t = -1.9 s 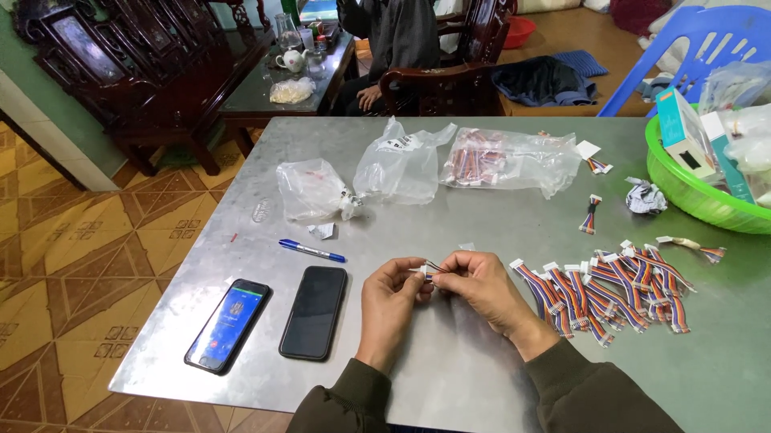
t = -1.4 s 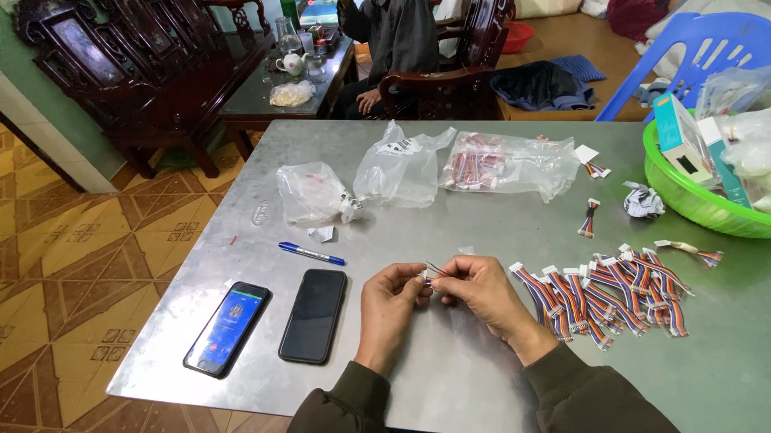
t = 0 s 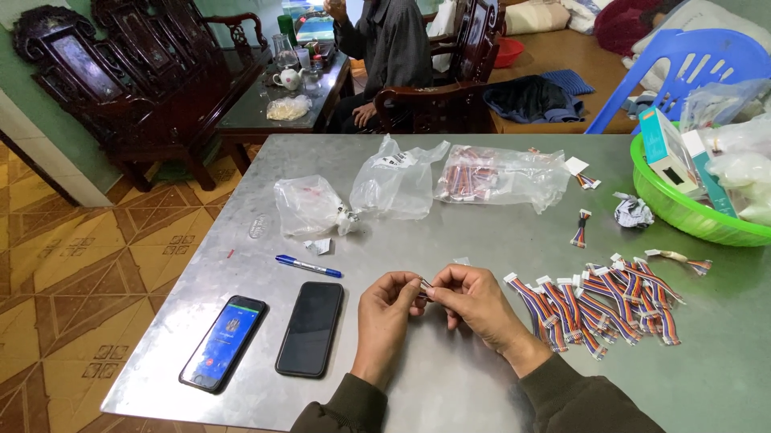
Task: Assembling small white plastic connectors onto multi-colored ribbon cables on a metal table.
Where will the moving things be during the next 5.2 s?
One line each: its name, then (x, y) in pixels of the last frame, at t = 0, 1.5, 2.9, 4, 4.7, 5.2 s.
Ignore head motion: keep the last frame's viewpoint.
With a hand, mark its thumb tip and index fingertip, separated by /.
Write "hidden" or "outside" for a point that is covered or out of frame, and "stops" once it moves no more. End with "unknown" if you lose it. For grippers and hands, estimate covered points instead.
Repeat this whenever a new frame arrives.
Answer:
left hand: (418, 282)/(421, 283) (420, 289)/(427, 277) (370, 289)/(371, 270) (421, 294)/(423, 292) stops
right hand: (426, 289)/(432, 298) (435, 282)/(434, 288) (436, 291)/(440, 295) (434, 291)/(436, 297) (433, 284)/(434, 299) (437, 278)/(433, 297)

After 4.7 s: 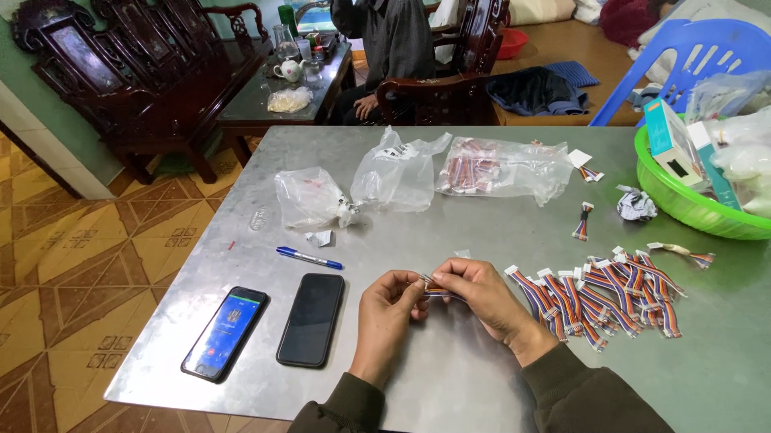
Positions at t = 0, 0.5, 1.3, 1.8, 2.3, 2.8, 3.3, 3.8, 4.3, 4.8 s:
left hand: (421, 284)/(421, 285) (420, 282)/(423, 282) (421, 284)/(425, 280) (421, 282)/(424, 284) (424, 281)/(426, 284) (406, 284)/(400, 264) (199, 323)/(169, 304) (206, 342)/(167, 304) (207, 343)/(168, 305) (219, 293)/(184, 279)

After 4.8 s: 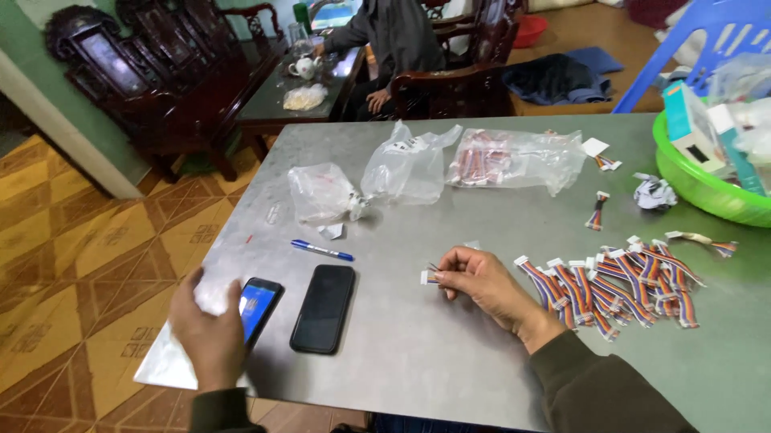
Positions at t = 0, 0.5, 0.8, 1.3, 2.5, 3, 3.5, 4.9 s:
left hand: (235, 282)/(202, 269) (425, 270)/(429, 260) (431, 268)/(431, 268) (434, 270)/(435, 269) (438, 275)/(441, 261) stops
right hand: (435, 277)/(440, 279) (441, 276)/(441, 273) (440, 278)/(439, 274) (442, 272)/(443, 271) (452, 270)/(454, 271) (452, 272)/(453, 273) (450, 271)/(451, 273) (443, 274)/(445, 274)

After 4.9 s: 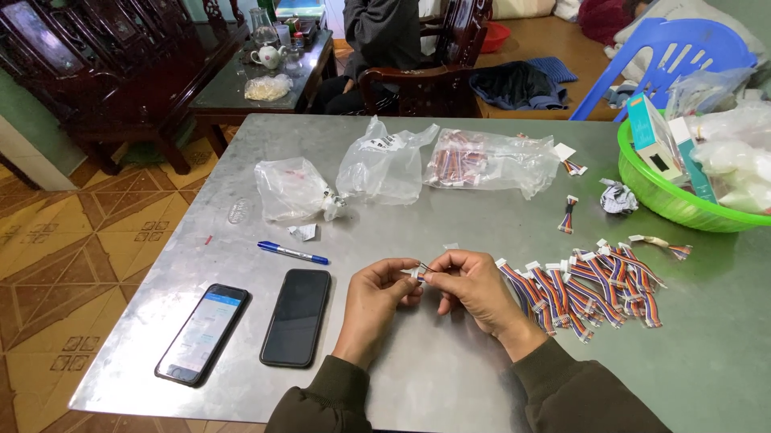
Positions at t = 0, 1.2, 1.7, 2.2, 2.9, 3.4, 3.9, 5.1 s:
right hand: (424, 278)/(426, 277) (422, 280)/(421, 276) (427, 270)/(431, 277) (436, 272)/(441, 280) (432, 272)/(438, 281) (431, 274)/(436, 277) stops

